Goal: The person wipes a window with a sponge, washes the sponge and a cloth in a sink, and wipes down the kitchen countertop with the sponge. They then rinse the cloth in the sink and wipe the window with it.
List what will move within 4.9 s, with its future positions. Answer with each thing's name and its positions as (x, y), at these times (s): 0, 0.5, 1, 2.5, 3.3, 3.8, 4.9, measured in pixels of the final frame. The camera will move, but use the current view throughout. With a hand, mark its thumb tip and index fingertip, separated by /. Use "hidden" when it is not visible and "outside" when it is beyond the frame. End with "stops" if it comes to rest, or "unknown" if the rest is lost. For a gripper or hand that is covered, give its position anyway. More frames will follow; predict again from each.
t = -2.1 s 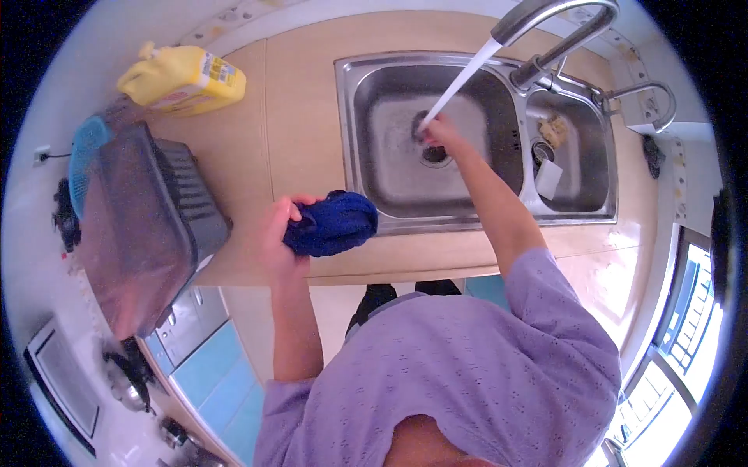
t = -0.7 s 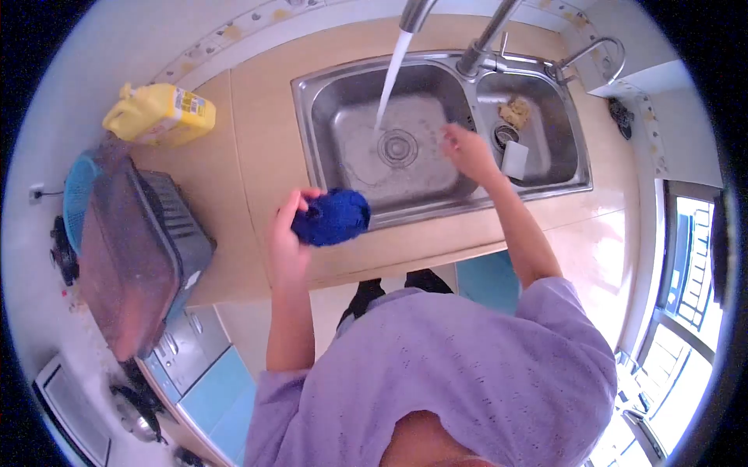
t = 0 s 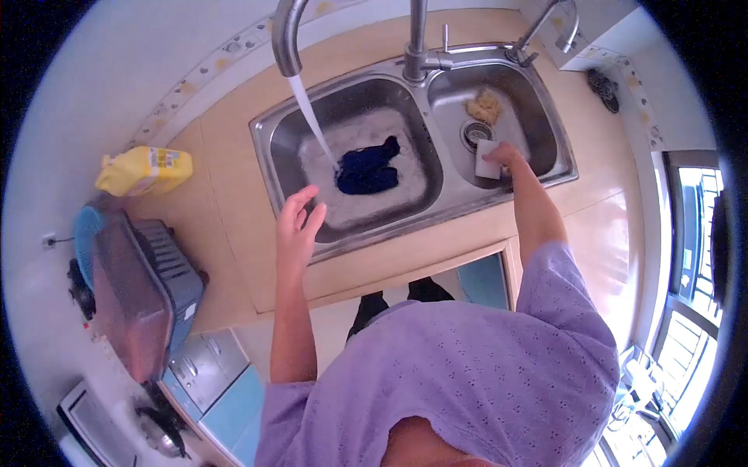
white rectangular sponge: (489, 159) (518, 148) (456, 143) (336, 181) (583, 232) (552, 221) (623, 238)
left hand: (325, 205)/(317, 191) (349, 174)/(334, 167) (388, 141)/(393, 144) (314, 158)/(324, 158) (295, 190)/(302, 178) (327, 180)/(333, 168) (448, 159)/(446, 151)
right hand: (482, 158)/(494, 150) (518, 145)/(518, 142) (473, 120)/(445, 123) (339, 211)/(338, 183) (574, 239)/(570, 223) (527, 227)/(543, 214) (597, 246)/(608, 239)

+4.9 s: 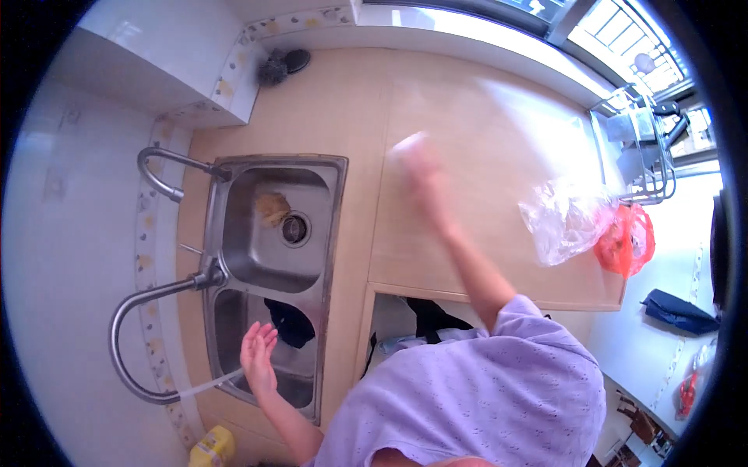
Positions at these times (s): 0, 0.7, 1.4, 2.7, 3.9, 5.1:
white rectangular sponge: (409, 148) (419, 80) (338, 76) hidden (327, 255) (322, 449)
left hand: (257, 337)/(258, 325) (261, 329)/(262, 319) (263, 361)/(262, 352) (268, 345)/(266, 336) (283, 428)/(280, 415) outside
right hand: (420, 173)/(417, 155) (415, 104)/(413, 83) (323, 96)/(324, 86) (228, 156)/(214, 156) (345, 268)/(327, 256) (329, 442)/(316, 445)

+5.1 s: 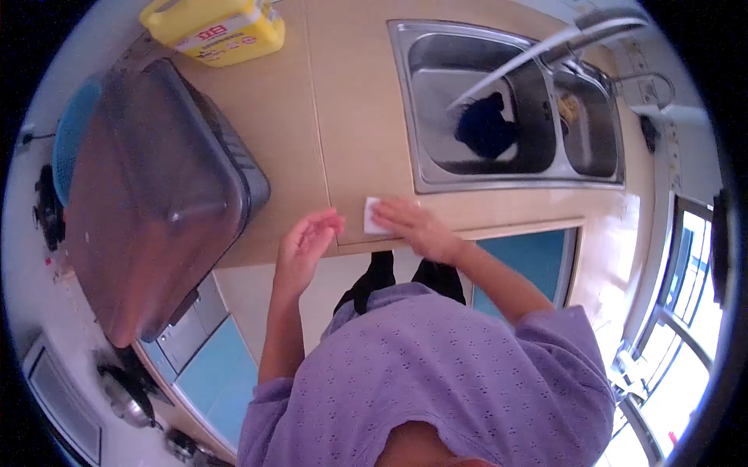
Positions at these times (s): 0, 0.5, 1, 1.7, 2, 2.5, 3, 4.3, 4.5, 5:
white rectangular sponge: (379, 215) (340, 168) (322, 98) (446, 118) (556, 122) (611, 47) (553, 24) outside outside (423, 8)
left hand: (330, 230)/(334, 212) (323, 230)/(324, 216) (346, 216)/(350, 203) (387, 162)/(389, 150) (439, 136)/(434, 121) (401, 128)/(380, 111) (400, 131)/(379, 115) (395, 136)/(380, 114) (397, 136)/(383, 115) (398, 135)/(385, 118)
right hand: (407, 222)/(385, 203) (367, 176)/(343, 161) (344, 113)/(323, 90) (466, 116)/(448, 106) (574, 131)/(561, 117) (608, 54)/(611, 51) (562, 38)/(561, 27) outside outside (438, 18)/(435, 6)

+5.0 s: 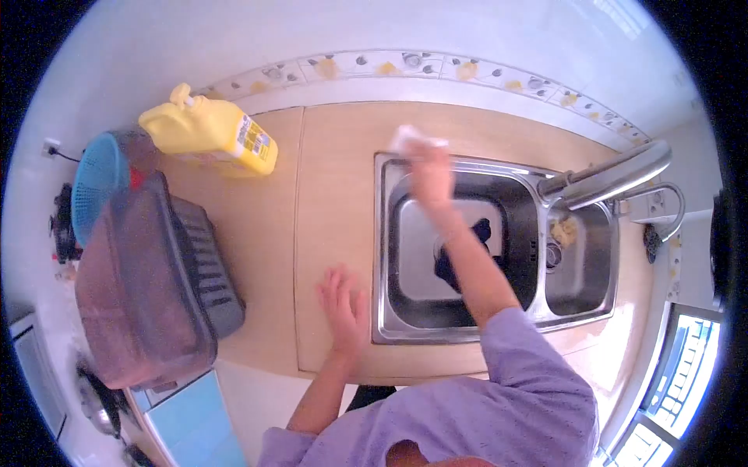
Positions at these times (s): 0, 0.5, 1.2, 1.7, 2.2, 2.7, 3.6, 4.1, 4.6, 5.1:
white rectangular sponge: (415, 142) (373, 132) (329, 182) (318, 301) (498, 305) (456, 211) (441, 250) (494, 254) (469, 235) (476, 249)
left hand: (362, 294)/(353, 277) (361, 295)/(352, 277) (336, 302)/(311, 280) (278, 369)/(270, 343) (328, 353)/(328, 332) (340, 351)/(341, 332) (399, 312)/(404, 296) (419, 304)/(422, 290) (384, 325)/(387, 309) (360, 342)/(362, 329)
right hand: (430, 156)/(428, 140) (393, 146)/(388, 135) (350, 195)/(335, 191) (336, 301)/(320, 298) (506, 318)/(504, 309) (459, 221)/(463, 212) (452, 238)/(431, 240) (513, 235)/(491, 238) (463, 227)/(464, 229) (426, 224)/(422, 206)

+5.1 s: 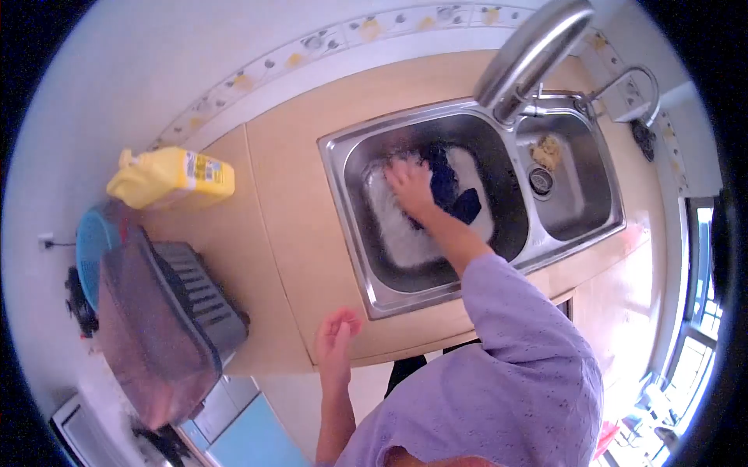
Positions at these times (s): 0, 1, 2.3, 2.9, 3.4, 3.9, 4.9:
dark blue cloth: (448, 189) (448, 189) (448, 189) (448, 189) (448, 189) (448, 189) (428, 223)
white rectangular sponge: (447, 196) (466, 230) hidden (470, 272) hidden hidden hidden
left hand: (346, 321)/(347, 309) (464, 178)/(467, 184) (469, 153)/(475, 165) (509, 188)/(507, 210) (529, 189)/(535, 203) (528, 167)/(538, 178) (405, 225)/(401, 209)
right hand: (395, 189)/(385, 173) (529, 204)/(464, 219) (429, 257)/(440, 245) (452, 271)/(443, 273) (430, 248)/(425, 220) (445, 229)/(441, 204) (454, 232)/(443, 216)

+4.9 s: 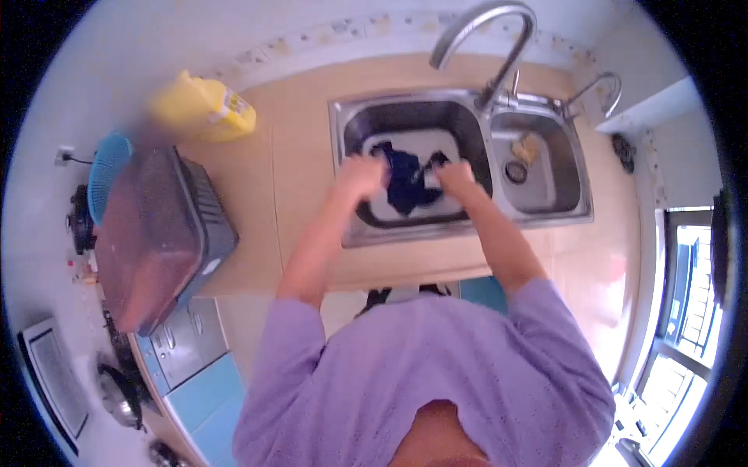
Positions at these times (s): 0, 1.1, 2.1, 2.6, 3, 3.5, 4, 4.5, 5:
white rectangular sponge: hidden (443, 143) (403, 145) (354, 230) (311, 306) (271, 383) (122, 361) (109, 291) (116, 296)
left hand: (383, 159)/(383, 151) (334, 177)/(333, 162) (339, 212)/(338, 200) (332, 242)/(336, 230) (319, 327)/(332, 305) (265, 382)/(256, 364) (127, 358)/(122, 360) (116, 291)/(111, 294) (135, 315)/(121, 319)
right hand: (421, 172)/(416, 164) (446, 110)/(433, 129) (392, 128)/(392, 139) (400, 153)/(399, 168) (400, 163)/(420, 143) (249, 363)/(256, 356) (223, 340)/(226, 330) (206, 338)/(213, 328) (227, 351)/(233, 340)

